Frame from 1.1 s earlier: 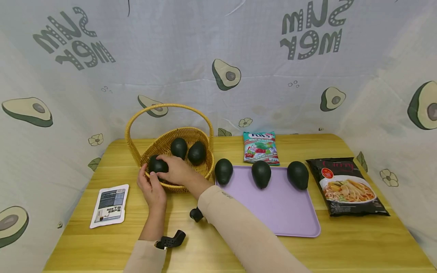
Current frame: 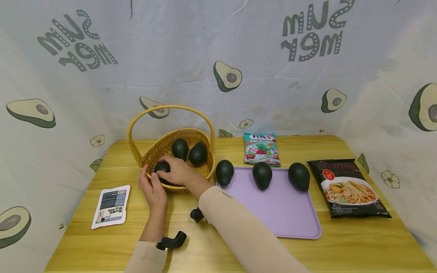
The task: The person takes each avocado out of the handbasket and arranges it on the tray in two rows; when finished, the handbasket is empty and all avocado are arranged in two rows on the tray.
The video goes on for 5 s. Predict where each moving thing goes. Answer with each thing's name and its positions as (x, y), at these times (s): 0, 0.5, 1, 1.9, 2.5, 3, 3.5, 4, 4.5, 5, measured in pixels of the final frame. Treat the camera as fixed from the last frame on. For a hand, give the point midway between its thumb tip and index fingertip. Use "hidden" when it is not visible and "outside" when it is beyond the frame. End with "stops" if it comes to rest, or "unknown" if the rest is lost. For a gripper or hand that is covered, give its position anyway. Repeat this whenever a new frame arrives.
dark green avocado: (163, 168) (164, 168) (165, 164) (169, 155) (192, 165) (211, 176) (220, 191) (224, 200) (226, 208) (225, 214)
right hand: (164, 167) (166, 168) (167, 162) (174, 153) (196, 162) (213, 173) (221, 188) (224, 196) (227, 207) (229, 211)

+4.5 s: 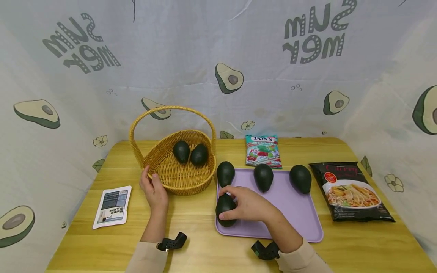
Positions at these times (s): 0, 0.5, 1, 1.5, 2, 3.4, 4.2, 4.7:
dark green avocado: (227, 210) (226, 216) stops
right hand: (228, 208) (230, 213) (230, 217) (230, 216) (229, 215) (229, 215) (232, 213) (230, 199)

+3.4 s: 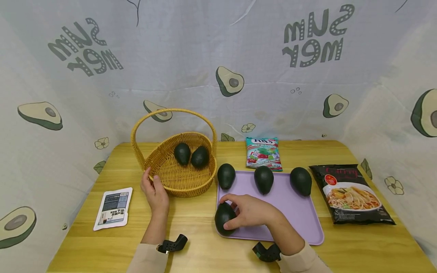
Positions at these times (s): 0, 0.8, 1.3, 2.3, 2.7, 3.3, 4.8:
dark green avocado: (182, 154) (182, 154) (182, 154) (182, 154) (179, 151) (179, 151) (162, 171)
right hand: (230, 217) (233, 215) (231, 200) (179, 159) (177, 147) (179, 150) (165, 171)

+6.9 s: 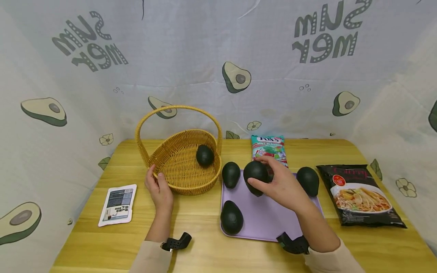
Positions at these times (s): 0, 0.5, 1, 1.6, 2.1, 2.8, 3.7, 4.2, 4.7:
dark green avocado: (257, 175) (269, 193) (273, 211) (281, 218) (282, 219) (281, 222) stops
right hand: (260, 170) (271, 185) (273, 206) (275, 211) (276, 212) stops

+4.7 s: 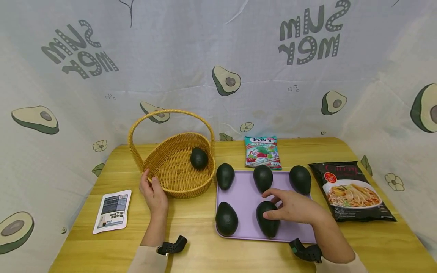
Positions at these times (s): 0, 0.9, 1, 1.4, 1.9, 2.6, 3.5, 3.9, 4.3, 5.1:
dark green avocado: (199, 159) (199, 159) (199, 159) (199, 159) (199, 159) hidden (191, 160) (191, 161) (189, 163) (186, 152)
right hand: (272, 209) (261, 198) (256, 199) (221, 196) (190, 178) (189, 156) (191, 161) (189, 165) (187, 168) (187, 156)

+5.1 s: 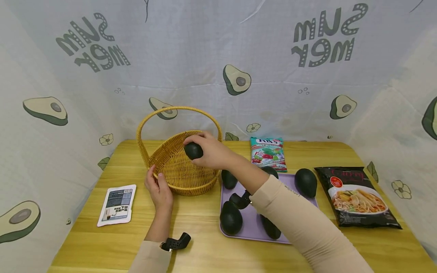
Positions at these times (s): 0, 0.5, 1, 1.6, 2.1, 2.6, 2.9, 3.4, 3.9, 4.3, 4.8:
dark green avocado: (194, 150) (220, 154) (257, 167) (290, 193) (303, 214) (310, 224) (314, 226) (320, 226) stops
right hand: (195, 154) (221, 161) (259, 172) (292, 192) (304, 213) (314, 223) (318, 222) stops

